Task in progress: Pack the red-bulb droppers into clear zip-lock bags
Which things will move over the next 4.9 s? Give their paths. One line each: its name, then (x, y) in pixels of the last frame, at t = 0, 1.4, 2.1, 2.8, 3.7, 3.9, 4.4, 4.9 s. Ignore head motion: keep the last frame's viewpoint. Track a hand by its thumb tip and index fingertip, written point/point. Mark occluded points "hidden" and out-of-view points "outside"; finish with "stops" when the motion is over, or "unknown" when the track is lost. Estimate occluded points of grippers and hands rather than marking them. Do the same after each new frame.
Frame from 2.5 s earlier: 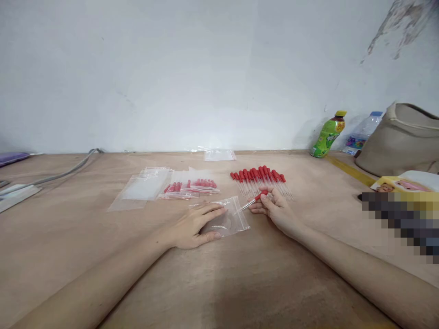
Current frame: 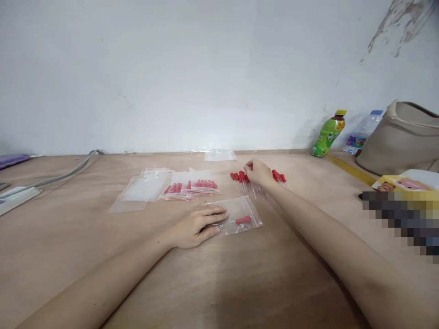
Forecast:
red-bulb dropper: (250, 179) (234, 218) (230, 220) stops
red-bulb dropper: hidden hidden hidden (256, 178) (273, 196) (269, 197) (267, 197) (246, 209)
right hand: (246, 167)/(246, 167) (251, 217)/(251, 212) (252, 216)/(250, 216) (249, 170)/(250, 171) (281, 179)/(280, 179) (276, 180)/(276, 180) (277, 180)/(277, 181) (257, 208)/(255, 202)

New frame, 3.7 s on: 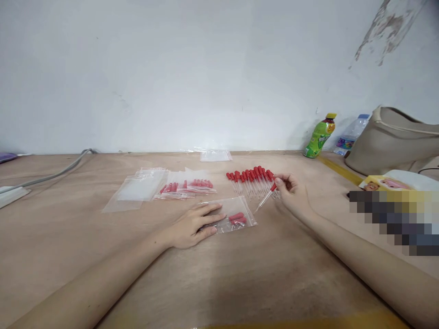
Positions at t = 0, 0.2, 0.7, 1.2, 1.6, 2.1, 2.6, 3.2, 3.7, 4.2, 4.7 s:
red-bulb dropper: (268, 196) (264, 197) (261, 197) (241, 208) (228, 212) (230, 215) (229, 216) (228, 215) (228, 215) (228, 215) hidden
red-bulb dropper: hidden hidden hidden hidden hidden hidden hidden hidden (246, 178) (253, 194) (239, 205)
left hand: (215, 230)/(227, 216) (215, 230)/(227, 216) (215, 230)/(227, 216) (216, 230)/(225, 206) (216, 230)/(225, 207) (216, 231)/(226, 209) (216, 231)/(227, 214) (215, 230)/(227, 213) (215, 231)/(227, 214) (216, 232)/(227, 212) (216, 232)/(225, 208)
right hand: (276, 179)/(274, 179) (271, 180)/(270, 180) (271, 181)/(272, 181) (252, 208)/(250, 202) (244, 212)/(244, 211) (244, 209)/(245, 207) (248, 199)/(247, 198) (236, 179)/(239, 174) (242, 175)/(245, 162) (254, 188)/(262, 181) (249, 204)/(249, 200)

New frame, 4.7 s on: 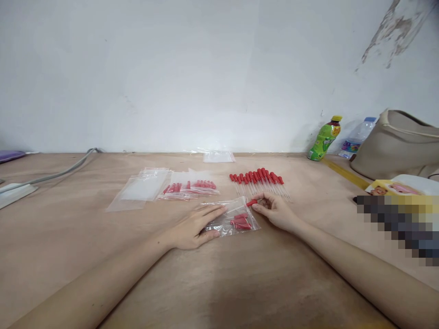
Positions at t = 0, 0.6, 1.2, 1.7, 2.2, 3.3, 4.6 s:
red-bulb dropper: (242, 207) (232, 212) (228, 212) stops
red-bulb dropper: hidden hidden hidden hidden hidden (241, 179) (260, 198)
right hand: (252, 205)/(252, 201) (246, 209)/(242, 207) (244, 209)/(245, 206) (251, 199)/(250, 199) (242, 181)/(246, 182) (240, 178)/(239, 181) (266, 191)/(270, 189)

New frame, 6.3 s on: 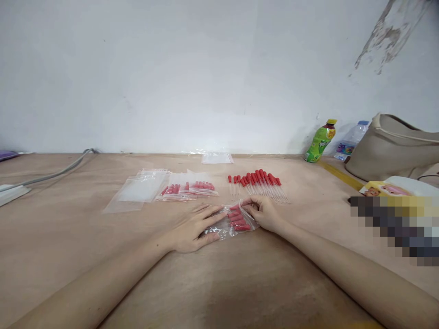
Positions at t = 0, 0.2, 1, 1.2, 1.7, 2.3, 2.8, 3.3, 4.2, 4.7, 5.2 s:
clear zip-lock bag: (228, 220) (228, 220) (228, 220) (229, 220) (230, 220) (229, 220) (229, 220) (231, 221) (204, 185) (209, 183) (209, 183)
clear zip-lock bag: hidden hidden hidden hidden hidden hidden hidden hidden (129, 193) (128, 194) (157, 166)
clear zip-lock bag: hidden hidden hidden hidden hidden hidden hidden hidden (132, 192) (131, 193) (156, 166)
right hand: (244, 206)/(240, 207) (247, 206)/(237, 206) (241, 201)/(243, 204) (242, 201)/(247, 197) (244, 210)/(248, 210) (248, 217)/(255, 221) (247, 215)/(253, 221) (244, 222)/(240, 220) (213, 182)/(213, 180) (223, 217)/(227, 222) (240, 186)/(241, 189)

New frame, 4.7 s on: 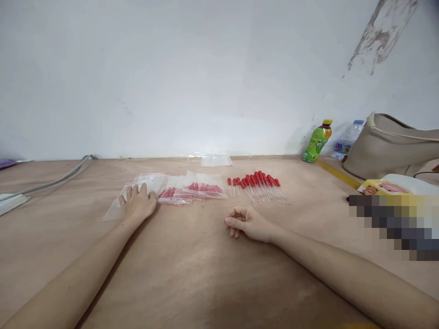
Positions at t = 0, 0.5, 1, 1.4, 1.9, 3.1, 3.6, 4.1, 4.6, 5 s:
clear zip-lock bag: (128, 200) (157, 171) (224, 215) (224, 218) (227, 225) (233, 221) (230, 220) stops
clear zip-lock bag: (131, 198) (156, 171) (213, 214) (202, 221) (156, 228) stops
red-bulb dropper: (241, 189) (241, 188) (240, 185) (241, 211) (251, 198) (247, 209) (246, 216) (237, 222) (236, 223) (234, 227)
left hand: (152, 191)/(149, 188) (158, 179)/(159, 174) (215, 230)/(226, 222) (207, 231)/(221, 228) (163, 246)/(177, 227) (221, 240)/(233, 216) (222, 239)/(234, 216) (218, 238)/(229, 219) (214, 236)/(223, 217) (214, 239)/(223, 217)
right hand: (224, 220)/(228, 225) (240, 189)/(241, 191) (239, 182)/(243, 189) (249, 218)/(250, 223) (255, 206)/(254, 211) (258, 204)/(257, 203) (256, 221)/(255, 216) (252, 225)/(245, 221) (253, 215)/(248, 223) (247, 217)/(250, 221)

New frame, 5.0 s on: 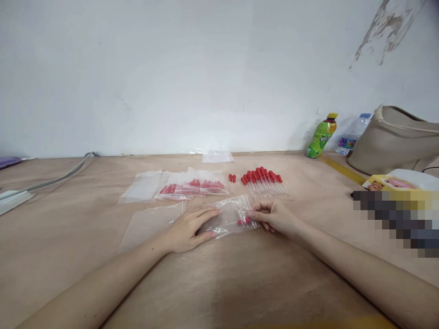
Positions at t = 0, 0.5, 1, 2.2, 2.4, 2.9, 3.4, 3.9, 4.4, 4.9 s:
red-bulb dropper: (235, 186) (235, 186) hidden (252, 204) (246, 210) (232, 218) stops
red-bulb dropper: (232, 185) (232, 185) (232, 185) (232, 185) (232, 185) (232, 185) (232, 185) (234, 184) (275, 195) (263, 197)
right hand: (248, 213)/(251, 216) (242, 191)/(243, 190) unknown

